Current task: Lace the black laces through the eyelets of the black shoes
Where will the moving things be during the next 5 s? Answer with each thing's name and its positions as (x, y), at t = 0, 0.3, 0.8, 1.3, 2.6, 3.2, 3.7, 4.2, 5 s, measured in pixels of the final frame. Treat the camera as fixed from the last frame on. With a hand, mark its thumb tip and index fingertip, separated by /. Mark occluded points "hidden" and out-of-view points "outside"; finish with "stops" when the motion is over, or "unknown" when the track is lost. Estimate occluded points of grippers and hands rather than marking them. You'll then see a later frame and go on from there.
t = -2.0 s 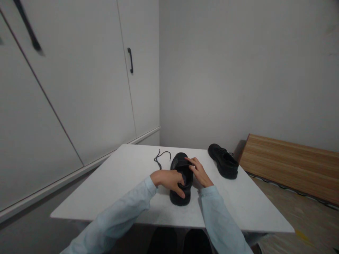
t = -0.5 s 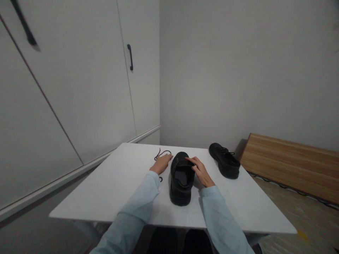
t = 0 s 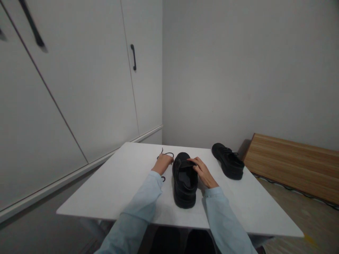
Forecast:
black shoelace: (166, 154) (169, 156) (162, 171) (161, 171) (162, 172) (163, 174) (163, 160) stops
left hand: (171, 162)/(173, 163) (172, 162)/(172, 164) (170, 153)/(173, 151) (176, 157)/(176, 158) (178, 163)/(176, 162) (180, 156)/(179, 156) (184, 158)/(185, 160) (185, 156)/(185, 159) (189, 160)/(189, 160)
right hand: (194, 166)/(187, 161) (189, 168)/(189, 156) (188, 169)/(187, 173) (183, 168)/(179, 169) (182, 164)/(179, 162) (185, 161)/(182, 162) (188, 156)/(187, 157) (191, 157)/(192, 157) (194, 159)/(195, 161)

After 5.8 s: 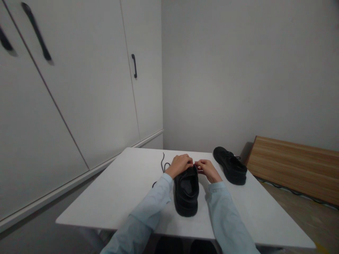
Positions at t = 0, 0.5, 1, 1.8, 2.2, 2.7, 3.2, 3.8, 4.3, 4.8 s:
black shoelace: (164, 167) (164, 167) (165, 166) (199, 162) (168, 181) (167, 182) (193, 158) (194, 161) stops
left hand: (192, 166)/(192, 165) (193, 167)/(192, 165) (193, 161)/(192, 162) (190, 161)/(192, 163) (169, 153)/(169, 152) (164, 155)/(164, 155) (188, 156)/(190, 155) (190, 157)/(191, 159) (193, 159)/(193, 160) (194, 160)/(194, 161)
right hand: (194, 163)/(197, 166) (194, 165)/(195, 170) (194, 166)/(197, 169) (211, 151)/(212, 155) (209, 150)/(208, 152) (202, 152)/(201, 155) (199, 153)/(197, 156) (195, 155)/(195, 157) stops

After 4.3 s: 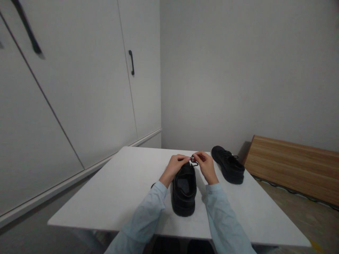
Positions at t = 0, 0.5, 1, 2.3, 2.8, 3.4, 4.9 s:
black shoelace: (193, 161) (193, 161) (193, 162) (172, 169) (175, 153) (178, 136) (168, 146)
left hand: (191, 158)/(191, 160) (192, 159)/(191, 160) (192, 160)/(191, 161) (190, 141)/(187, 141) (192, 123)/(188, 124) (183, 95)/(183, 96) (171, 98)/(171, 100)
right hand: (193, 155)/(193, 157) (193, 155)/(192, 157) (191, 155)/(190, 157) (187, 172)/(184, 161) stops

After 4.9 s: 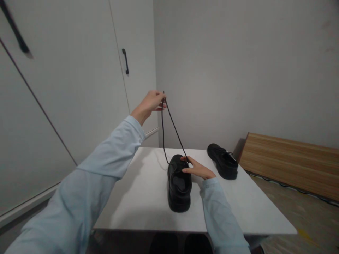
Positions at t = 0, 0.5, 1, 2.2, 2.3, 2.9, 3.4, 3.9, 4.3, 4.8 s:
black shoelace: (164, 145) (157, 163) (162, 172) (159, 177) stops
left hand: (166, 97)/(166, 99) (164, 137)/(164, 138) (166, 156)/(166, 157) (172, 159)/(172, 161) (172, 162)/(172, 163) (173, 166)/(173, 166) (175, 165)/(175, 166) (174, 168)/(175, 166) (164, 159)/(165, 158) (168, 154)/(168, 156)
right hand: (183, 171)/(181, 159) (182, 170)/(181, 155) (183, 159)/(179, 160) (181, 163)/(179, 165) (181, 165)/(178, 165) (182, 169)/(176, 166) (181, 169)/(177, 168) (180, 168)/(178, 168) (183, 162)/(182, 164) (191, 151)/(191, 154)

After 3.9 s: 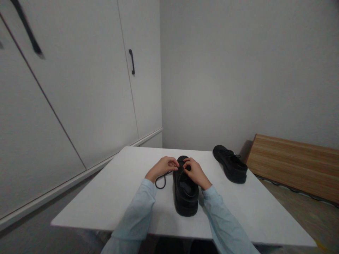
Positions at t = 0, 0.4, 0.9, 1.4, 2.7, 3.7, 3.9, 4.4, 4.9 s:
black shoelace: (164, 181) (164, 178) (164, 179) (168, 173) (201, 161) (201, 175) stops
left hand: (178, 170)/(179, 168) (168, 160)/(169, 159) (173, 155)/(172, 158) (177, 158)/(177, 159) (186, 170)/(190, 169) (188, 171)/(188, 172) stops
right hand: (184, 169)/(182, 170) (188, 164)/(187, 165) (196, 154)/(196, 156) (206, 150)/(205, 153) (234, 149)/(231, 153) (191, 165)/(191, 164) stops

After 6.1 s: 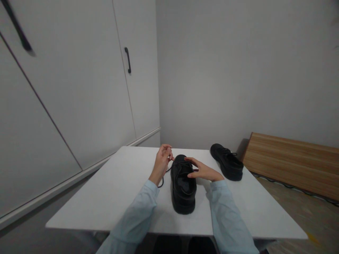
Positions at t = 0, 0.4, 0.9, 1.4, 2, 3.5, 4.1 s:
black shoelace: (163, 177) (164, 174) (164, 172) (163, 177) (163, 180) (163, 182) (194, 163)
left hand: (171, 148)/(170, 148) (169, 148)/(169, 148) (161, 145)/(161, 144) (177, 162)/(179, 161) (181, 170)/(178, 168) (182, 176)/(181, 162) (181, 176)/(181, 163)
right hand: (188, 177)/(184, 159) (188, 177)/(184, 160) (189, 177)/(184, 160) (188, 168)/(185, 162) (183, 171)/(182, 171) (188, 163)/(189, 166) (199, 152)/(198, 157)

